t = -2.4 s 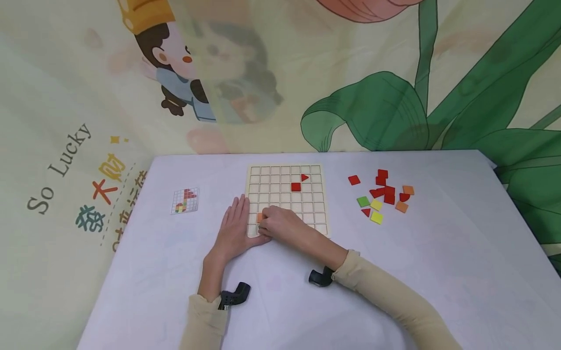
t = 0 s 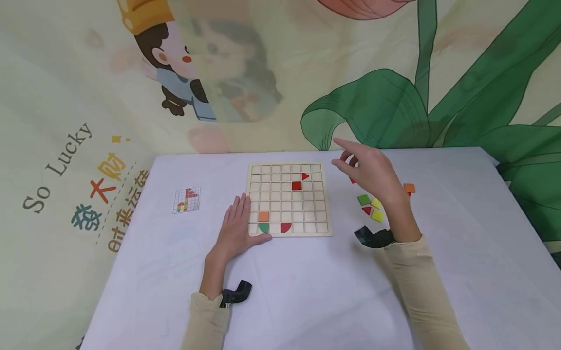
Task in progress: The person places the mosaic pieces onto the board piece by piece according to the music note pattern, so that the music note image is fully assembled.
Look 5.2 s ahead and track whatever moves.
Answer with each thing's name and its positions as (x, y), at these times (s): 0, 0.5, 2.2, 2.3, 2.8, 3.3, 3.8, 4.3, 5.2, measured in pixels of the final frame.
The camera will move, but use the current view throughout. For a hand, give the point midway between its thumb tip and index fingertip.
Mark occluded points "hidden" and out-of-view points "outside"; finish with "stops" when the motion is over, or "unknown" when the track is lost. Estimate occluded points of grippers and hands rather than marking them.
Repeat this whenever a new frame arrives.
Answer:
red quarter-circle tile: (376, 194) (376, 194) hidden (353, 173) (275, 202) (261, 207) stops
right hand: (333, 153) (380, 161) unknown

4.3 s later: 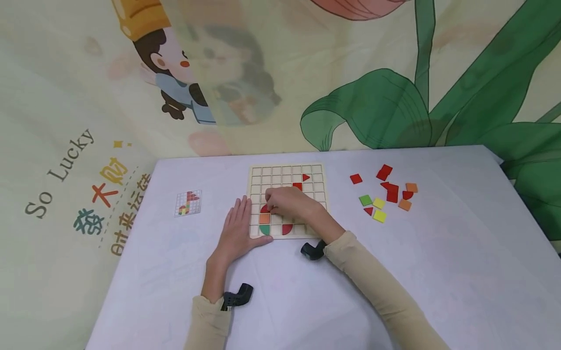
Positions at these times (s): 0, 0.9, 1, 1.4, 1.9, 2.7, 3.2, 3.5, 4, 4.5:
red quarter-circle tile: (407, 194) (407, 194) (407, 194) (407, 194) (404, 195) (403, 194) (392, 184) (350, 193) (280, 206) (275, 208)
right hand: (268, 215) (365, 192) (381, 190) (413, 196) (403, 198) (401, 196) (387, 188) (344, 197) (276, 212) (273, 214)

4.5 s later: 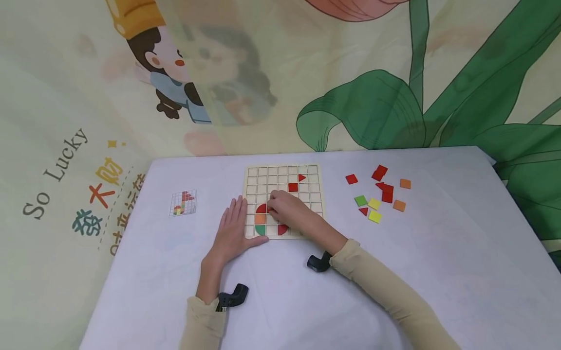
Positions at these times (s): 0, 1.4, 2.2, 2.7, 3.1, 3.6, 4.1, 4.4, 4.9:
red triangle tile: (380, 185) (380, 185) (380, 185) (380, 185) (379, 182) (363, 180) (315, 185) stops
right hand: (268, 214) (397, 166) (382, 184) (380, 186) (376, 188) (358, 185) (312, 189) (311, 190) (321, 175)

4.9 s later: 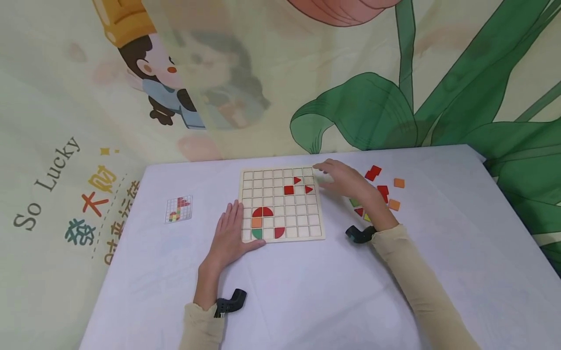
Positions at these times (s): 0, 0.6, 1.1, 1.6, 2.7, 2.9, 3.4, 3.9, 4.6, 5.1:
red square tile: (375, 170) (375, 170) (376, 171) (378, 170) (278, 174) stops
right hand: (316, 177) (372, 171) (374, 174) (376, 174) (277, 175) (276, 176) (276, 175) (318, 189) (381, 190) (383, 191)

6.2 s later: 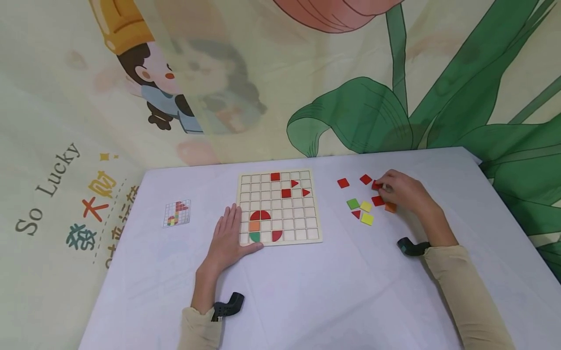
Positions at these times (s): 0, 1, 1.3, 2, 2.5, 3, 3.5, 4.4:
red square tile: (377, 186) (354, 188) (323, 190) (275, 181) (277, 185) (276, 190) stops
right hand: (378, 191) (356, 194) (324, 195) (275, 185) (279, 187) (277, 191) (276, 197) (320, 159)

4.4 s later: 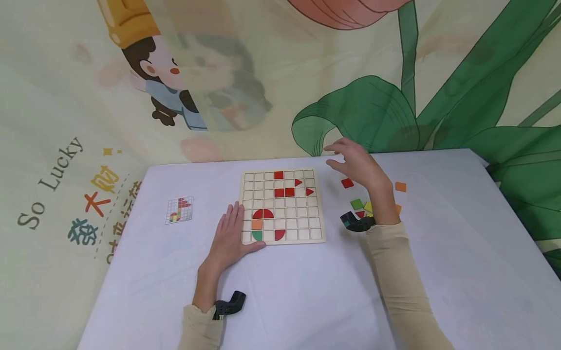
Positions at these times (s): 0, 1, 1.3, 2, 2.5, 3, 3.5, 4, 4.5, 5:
light green square tile: (357, 204) (357, 204) (357, 204) (357, 204) (357, 204) (358, 205) (356, 205) (348, 199) (343, 196) (292, 211)
right hand: (325, 158) (332, 159) (330, 157) (304, 177) (349, 176) (358, 208) (356, 210) (346, 204) (341, 200) (293, 214)

